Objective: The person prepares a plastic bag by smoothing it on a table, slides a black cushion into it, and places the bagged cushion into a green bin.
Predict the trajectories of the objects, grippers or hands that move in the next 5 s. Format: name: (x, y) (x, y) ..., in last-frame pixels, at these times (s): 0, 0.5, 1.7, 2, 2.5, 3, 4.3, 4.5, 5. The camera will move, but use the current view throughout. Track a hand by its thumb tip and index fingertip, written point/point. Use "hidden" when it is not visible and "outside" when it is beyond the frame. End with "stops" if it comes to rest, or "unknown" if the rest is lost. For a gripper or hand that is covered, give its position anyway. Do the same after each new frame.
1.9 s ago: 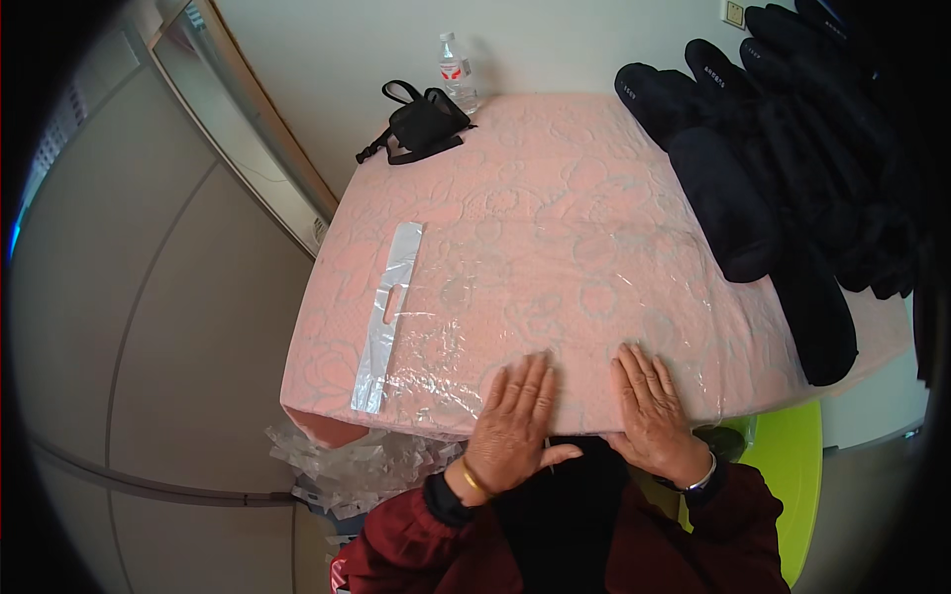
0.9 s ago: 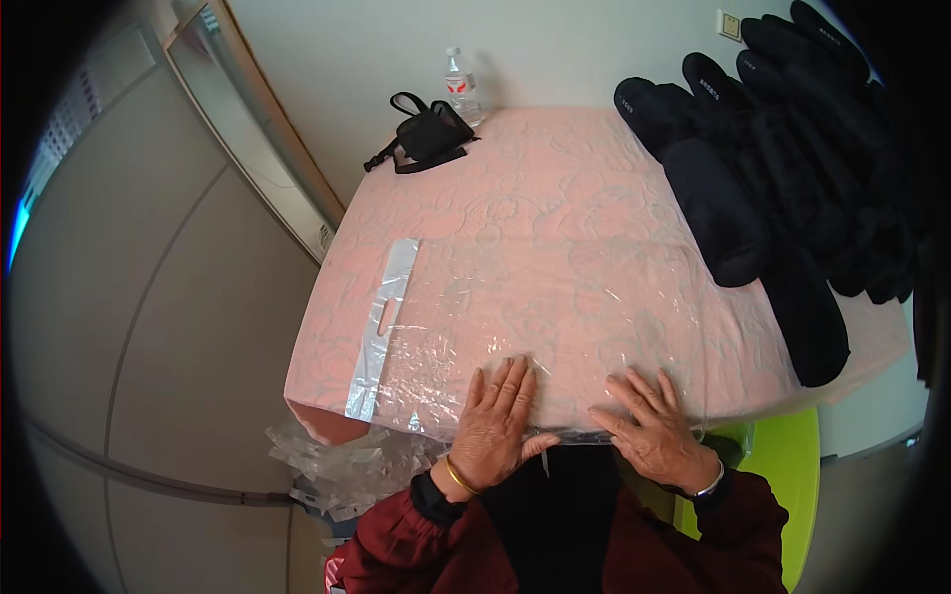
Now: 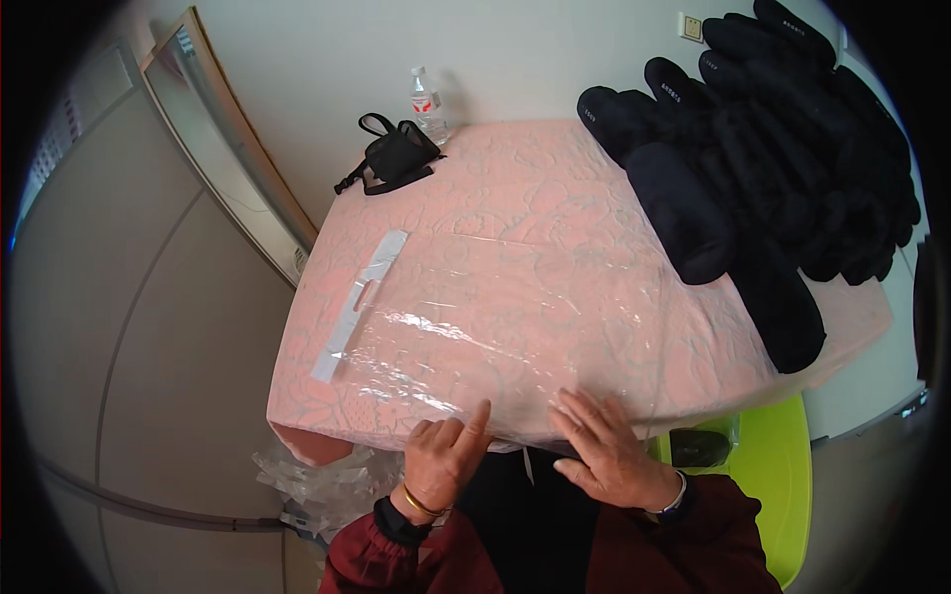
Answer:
clear plastic bag with white handle strip: (498, 333) (497, 300) (516, 295) (510, 288) (513, 304) (508, 307) (505, 311) (507, 309) (514, 317)
left hand: (480, 449)/(476, 412) (425, 399)/(417, 350) (532, 430)/(530, 402) (540, 426)/(545, 406) (440, 459)/(450, 449) (408, 449)/(415, 441) (498, 446)/(448, 380) (459, 449)/(405, 382) (448, 454)/(413, 400)
right hand: (565, 458)/(557, 414) (572, 484)/(564, 446) (617, 388)/(610, 355) (642, 396)/(635, 366) (639, 394)/(632, 365) (655, 407)/(653, 386) (581, 448)/(599, 360) (594, 447)/(613, 357) (598, 467)/(611, 400)

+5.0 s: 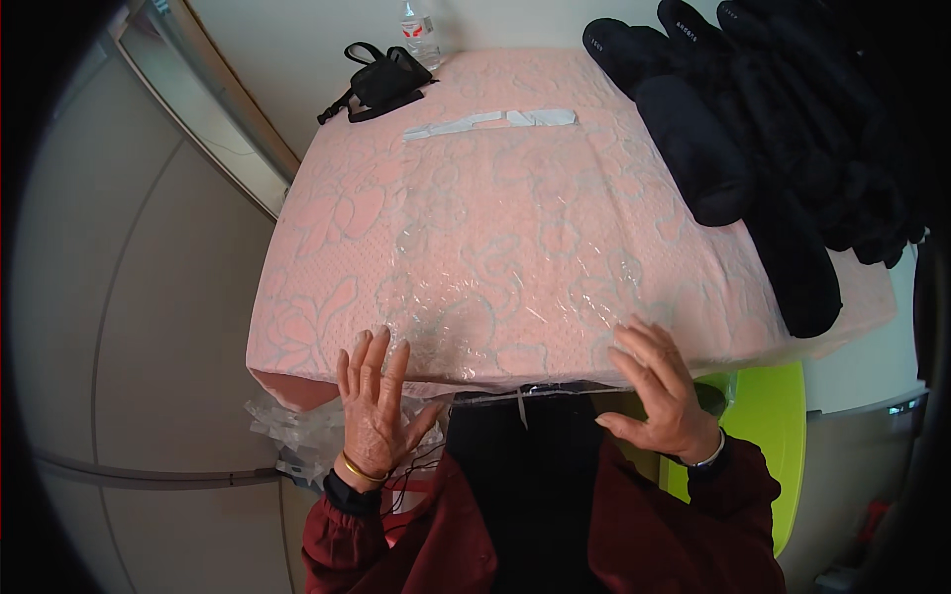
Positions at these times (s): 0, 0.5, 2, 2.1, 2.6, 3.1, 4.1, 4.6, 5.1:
clear plastic bag with white handle strip: (508, 245) (517, 242) (525, 234) (519, 238) (524, 238) (512, 240) (531, 239) (506, 246) (458, 219)
left hand: (435, 398)/(395, 338) (406, 357)/(409, 345) (489, 353)/(445, 296) (491, 345)/(445, 291) (504, 340)/(481, 284) (560, 379)/(553, 311) (424, 383)/(427, 360) (470, 409)/(481, 396) (441, 388)/(447, 350)
right hand: (597, 417)/(615, 343) (518, 437)/(508, 380) unknown

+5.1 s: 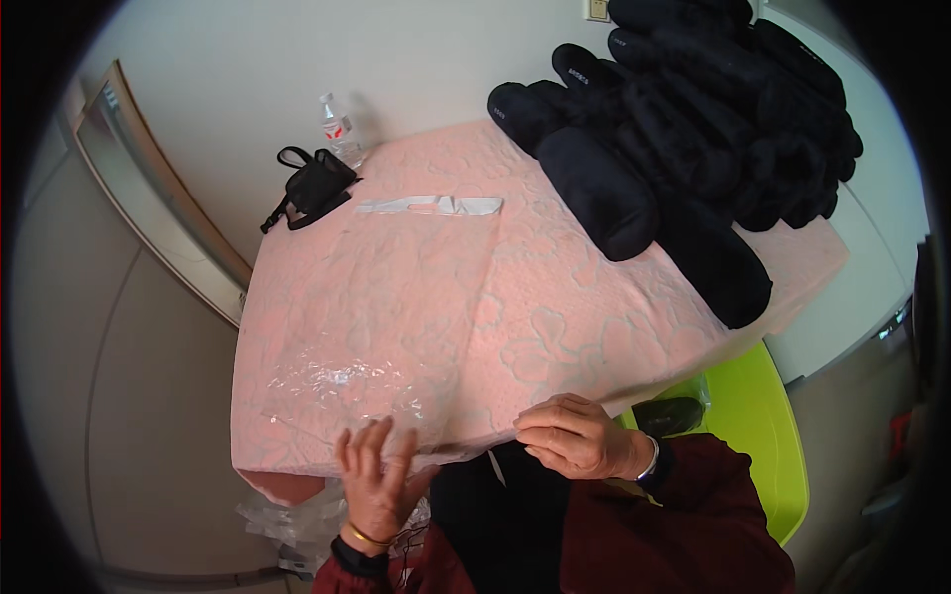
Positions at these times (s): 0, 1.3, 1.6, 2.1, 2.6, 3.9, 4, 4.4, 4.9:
clear plastic bag with white handle strip: (389, 315) (384, 359) (386, 362) (394, 367) (393, 364) (447, 345) (444, 350) stops
left hand: (406, 465)/(402, 431) (541, 452)/(491, 391) (391, 475)/(323, 429) (474, 438)/(417, 389) (383, 426)/(340, 385) (443, 333)/(402, 288) (422, 331)/(380, 289) (359, 330)/(340, 288) (343, 335)/(326, 310)
right hand: (528, 447)/(521, 438) (535, 426)/(511, 361) (546, 432)/(521, 358) (547, 418)/(530, 351) unknown

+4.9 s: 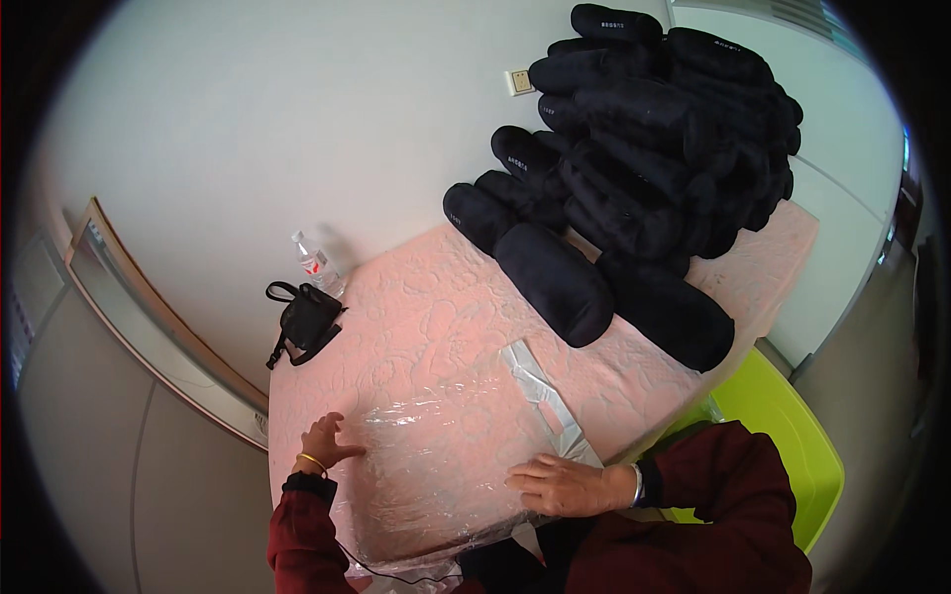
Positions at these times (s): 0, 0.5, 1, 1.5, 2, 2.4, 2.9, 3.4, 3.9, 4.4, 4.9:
clear plastic bag with white handle strip: (449, 453) (378, 445) (326, 353) (447, 407) (439, 440) (428, 434) (440, 421) (443, 443) (425, 468) stops
black cushion with white lettering: (554, 284) (554, 284) (554, 284) (554, 284) (554, 284) (554, 284) (554, 284) (504, 303) (491, 311) (500, 383) (516, 458)
left hand: (363, 450)/(343, 430) (277, 439)/(272, 446) (245, 420)/(250, 423) (380, 466)/(365, 450) (380, 495)/(364, 474) (404, 520)/(401, 503) (393, 527)/(397, 513) (424, 536)/(414, 524) (429, 550)/(412, 532) (462, 554)/(418, 516) (523, 535)/(464, 486)
right hand: (535, 505)/(527, 497) (536, 492)/(535, 483) (538, 481)/(525, 458) (528, 461)/(520, 418) (537, 448)/(520, 419) (524, 503)/(508, 484) (539, 452)/(527, 411) (532, 369)/(527, 327) (533, 351)/(532, 316) (510, 484)/(520, 449) (512, 505)/(489, 452)

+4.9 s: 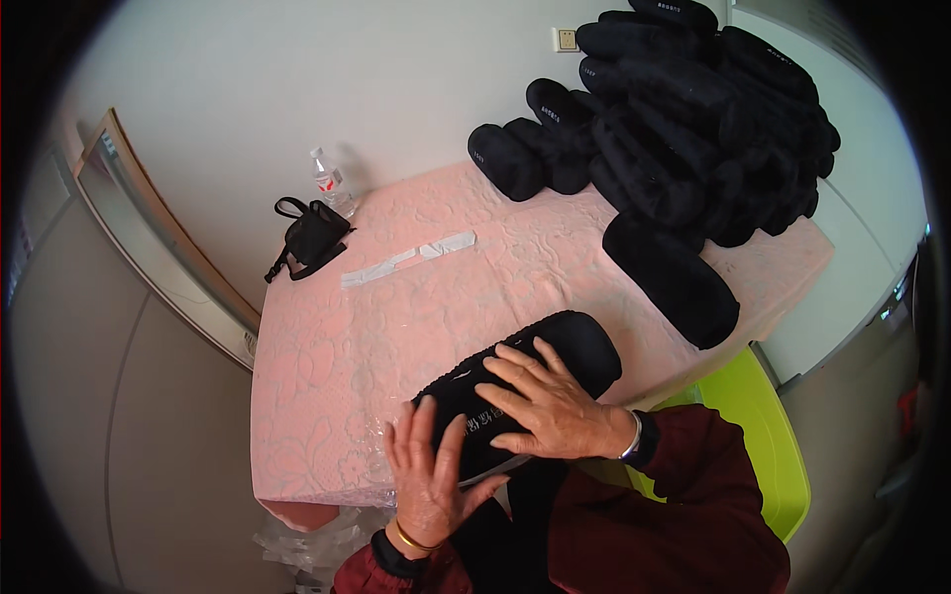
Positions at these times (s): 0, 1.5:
right hand: (499, 445)/(485, 384) (596, 395)/(581, 320)

